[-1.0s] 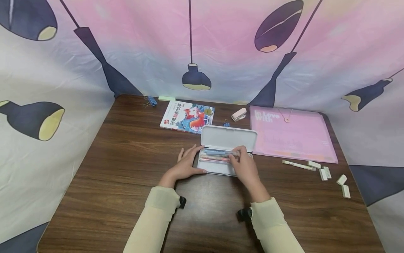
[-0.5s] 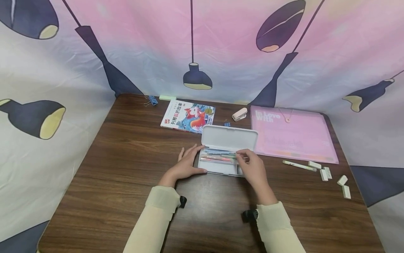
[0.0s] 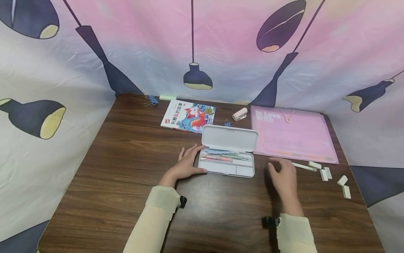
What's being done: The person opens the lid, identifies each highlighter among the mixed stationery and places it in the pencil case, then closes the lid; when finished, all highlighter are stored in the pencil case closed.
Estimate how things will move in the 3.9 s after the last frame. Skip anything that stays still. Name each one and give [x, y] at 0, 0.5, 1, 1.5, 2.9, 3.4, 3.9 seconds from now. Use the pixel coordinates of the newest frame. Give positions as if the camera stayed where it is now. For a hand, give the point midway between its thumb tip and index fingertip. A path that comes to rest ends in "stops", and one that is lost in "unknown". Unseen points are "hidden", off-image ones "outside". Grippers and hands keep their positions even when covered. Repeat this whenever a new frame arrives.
pale yellow highlighter: [301, 166] [298, 165] [297, 176] [293, 177] [235, 155] stops
right hand: [266, 162] [292, 169] [295, 173] [298, 181] [241, 154] [241, 157] [258, 140]

